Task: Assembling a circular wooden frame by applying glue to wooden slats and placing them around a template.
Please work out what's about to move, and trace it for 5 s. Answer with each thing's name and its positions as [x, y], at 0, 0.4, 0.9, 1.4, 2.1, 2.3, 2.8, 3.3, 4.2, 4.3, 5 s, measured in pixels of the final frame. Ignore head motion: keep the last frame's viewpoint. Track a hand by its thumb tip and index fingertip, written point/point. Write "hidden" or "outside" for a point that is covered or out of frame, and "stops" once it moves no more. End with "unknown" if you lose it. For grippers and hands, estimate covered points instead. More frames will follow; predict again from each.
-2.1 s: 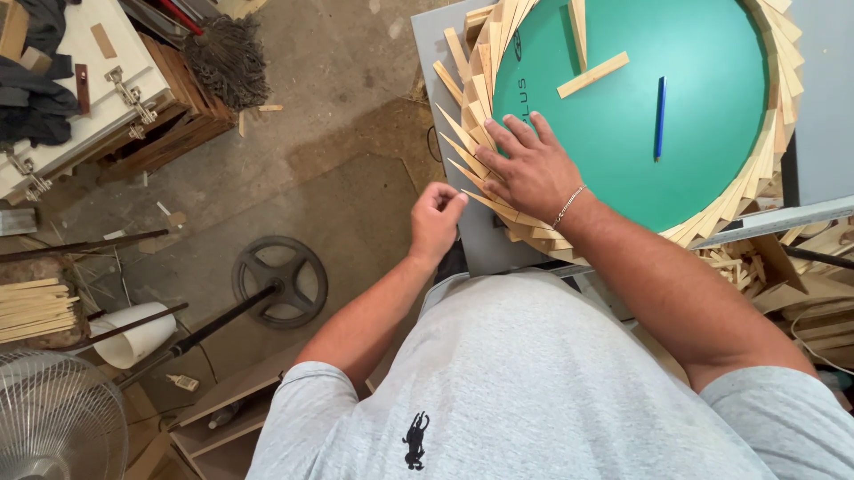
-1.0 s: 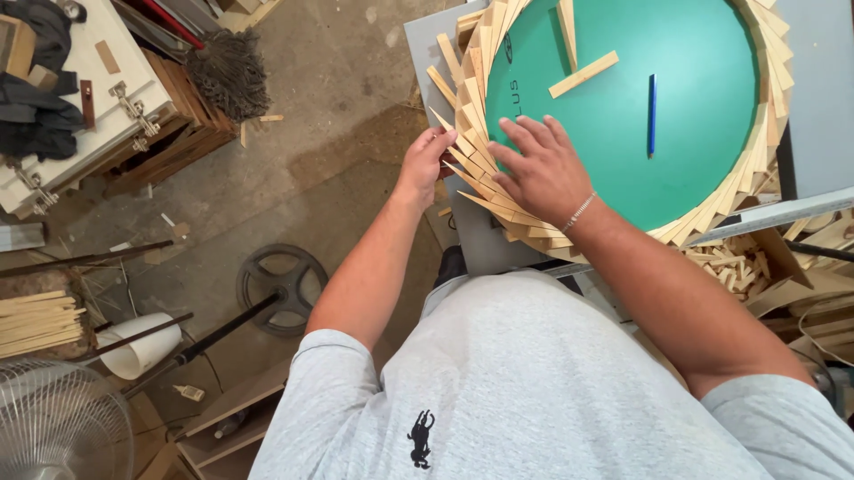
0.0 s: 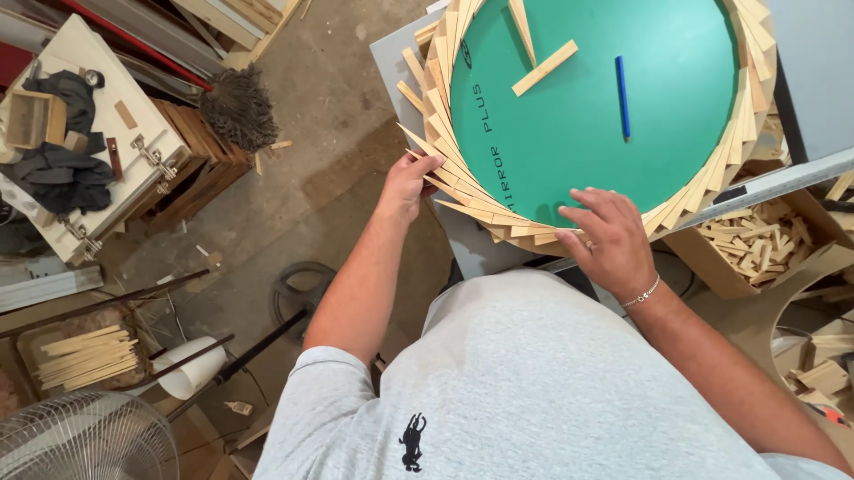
left hand: [442, 159]/[436, 152] [442, 151]/[435, 149] [398, 187]/[432, 198] [420, 217]/[445, 230] [430, 163]/[429, 157] [437, 162]/[435, 155] [443, 160]/[439, 154] [443, 158]/[439, 151] [422, 145]/[428, 159] [393, 134]/[423, 151] [379, 173]/[402, 185]
right hand: [557, 232]/[562, 211] [547, 241]/[551, 220] [537, 258]/[536, 252] [523, 264]/[528, 262] [540, 256]/[542, 256] [545, 258]/[546, 257] [550, 256]/[550, 256] [571, 239]/[572, 237] [707, 227]/[691, 232] [697, 230]/[682, 241] [620, 251]/[623, 263]

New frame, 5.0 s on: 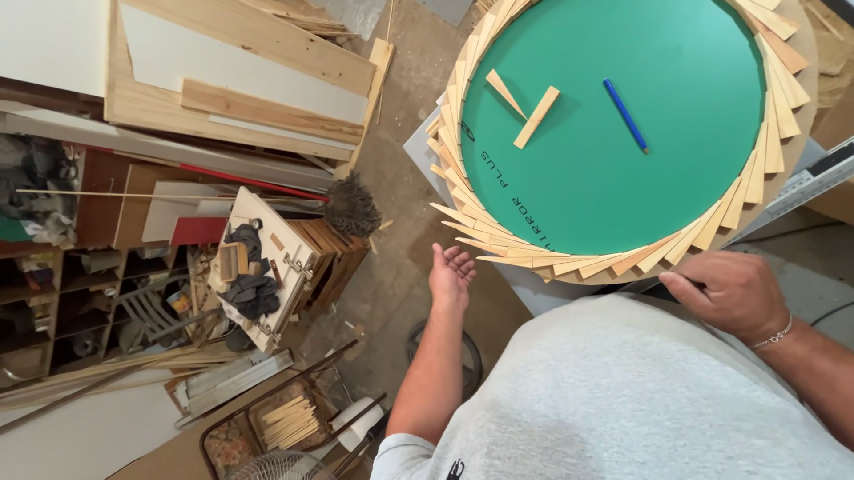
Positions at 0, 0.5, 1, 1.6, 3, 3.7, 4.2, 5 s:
thin wooden wedge: [508, 260] [508, 260] [508, 260] [492, 263] [547, 170] stops
thin wooden wedge: [455, 215] [455, 215] [455, 215] [455, 215] [444, 211] [493, 189] [536, 171] [545, 169]
thin wooden wedge: [468, 231] [468, 231] [468, 234] [475, 227] [478, 226] [461, 233] [473, 233] [584, 136]
thin wooden wedge: [483, 245] [483, 245] [483, 245] [483, 245] [491, 249] [463, 276] [466, 256] [568, 183]
left hand: [434, 246]/[458, 250] [436, 240]/[463, 244] [448, 227]/[458, 234] [452, 222]/[461, 227] [471, 229]/[477, 236] [443, 233]/[458, 237] [455, 218]/[457, 226] [570, 148]/[570, 131]
right hand: [666, 273]/[679, 284] [670, 265]/[683, 278] [615, 290]/[632, 294] [490, 277]/[491, 263] [438, 218]/[449, 206] [411, 188]/[429, 189] [553, 197]/[579, 201] [759, 352]/[766, 358]

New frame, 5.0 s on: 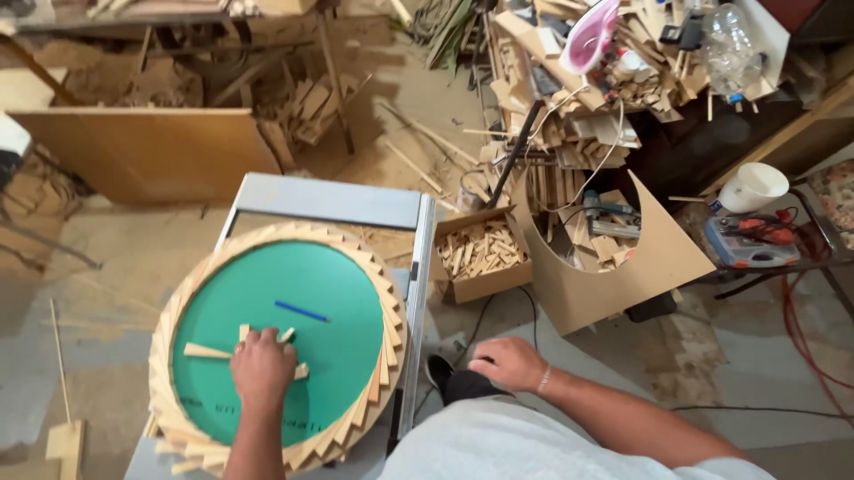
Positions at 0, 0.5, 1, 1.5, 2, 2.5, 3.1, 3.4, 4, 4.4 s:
white glue bottle with red nozzle: hidden hidden hidden hidden hidden hidden [435, 337] [446, 353] [415, 326] [420, 296]
thin wooden wedge: [300, 372] [282, 346] stops
left hand: [283, 350]/[276, 341] [307, 371]/[307, 355] [476, 344]/[473, 350] [496, 332]/[494, 337] [496, 326]/[495, 331] [472, 337]/[473, 339] [409, 379]/[391, 374] [440, 406]/[429, 418] [418, 377]/[428, 397] [353, 368]/[381, 384]
right hand: [470, 363]/[478, 365] [602, 191]/[600, 200] [516, 106]/[531, 108] [423, 142]/[421, 156] unknown

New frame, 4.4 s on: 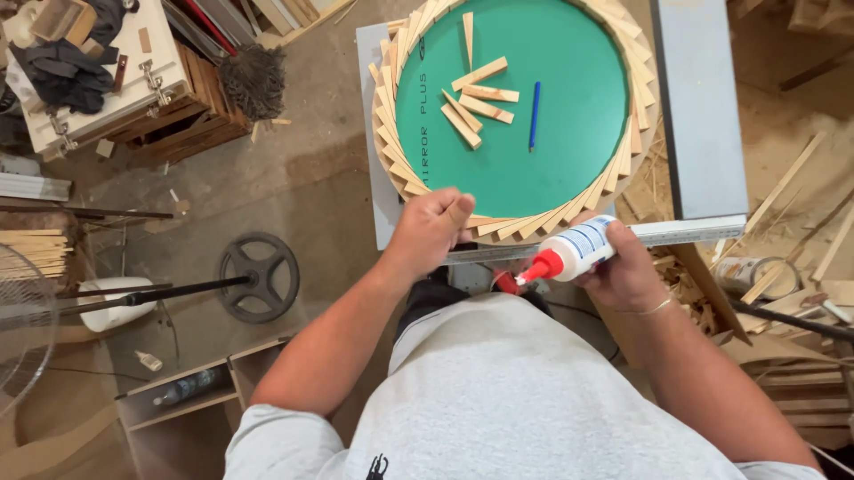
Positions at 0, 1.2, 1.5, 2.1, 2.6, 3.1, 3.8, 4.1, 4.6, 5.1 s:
white glue bottle with red nozzle: [576, 249] [561, 261] [571, 285] [555, 280] [570, 291] [504, 300] [495, 294] [487, 292] [478, 291] [482, 288]
left hand: [471, 196]/[462, 231] [583, 240]/[585, 224] [568, 229]/[565, 199] [547, 246]/[541, 233] [572, 298]/[598, 277] [514, 307]/[538, 294] [488, 333]/[515, 289] [486, 331]/[512, 284] [478, 332]/[504, 285] [482, 319]/[501, 270]
right hand: [612, 224]/[570, 231] [554, 267]/[555, 226] [577, 296]/[540, 276] [540, 289]/[540, 272] [544, 301]/[577, 249] [496, 307]/[504, 282] [530, 305]/[542, 293] [523, 296]/[528, 291] [514, 293]/[519, 291] [516, 305]/[534, 310]

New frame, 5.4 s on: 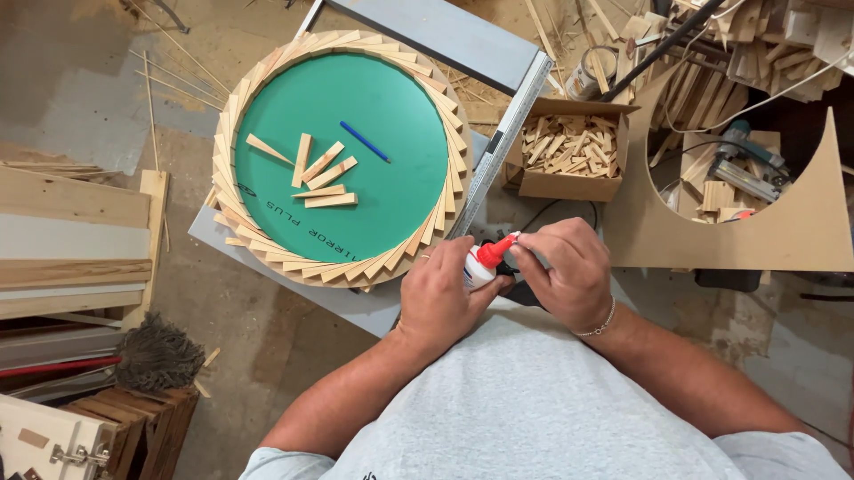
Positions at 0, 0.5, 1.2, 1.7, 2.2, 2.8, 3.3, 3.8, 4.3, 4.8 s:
white glue bottle with red nozzle: [479, 268] [484, 268] [469, 275] [482, 260] [534, 287] [557, 315] [688, 200] [784, 116] outside outside
left hand: [502, 279]/[473, 241] [506, 281]/[475, 245] [466, 251]/[467, 237] [464, 217]/[484, 227] [521, 234]/[536, 255] [537, 274]/[496, 296] [462, 244]/[472, 243] [517, 213]/[520, 208] [725, 56]/[721, 64] outside
right hand: [515, 241]/[518, 236] [550, 232]/[554, 239] [599, 220]/[602, 237] [540, 266]/[557, 275] [533, 296]/[528, 274] [546, 297]/[550, 299] unknown

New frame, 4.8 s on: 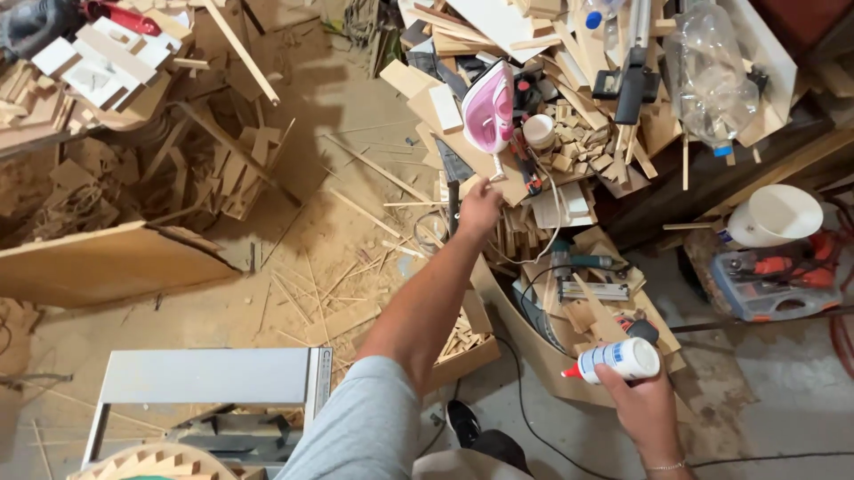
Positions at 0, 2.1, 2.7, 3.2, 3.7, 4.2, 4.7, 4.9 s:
white glue bottle with red nozzle: [617, 361] outside outside outside outside outside outside outside
left hand: [496, 194]/[489, 182] outside outside outside outside outside outside outside
right hand: [601, 366]/[606, 351] outside outside outside outside outside outside outside

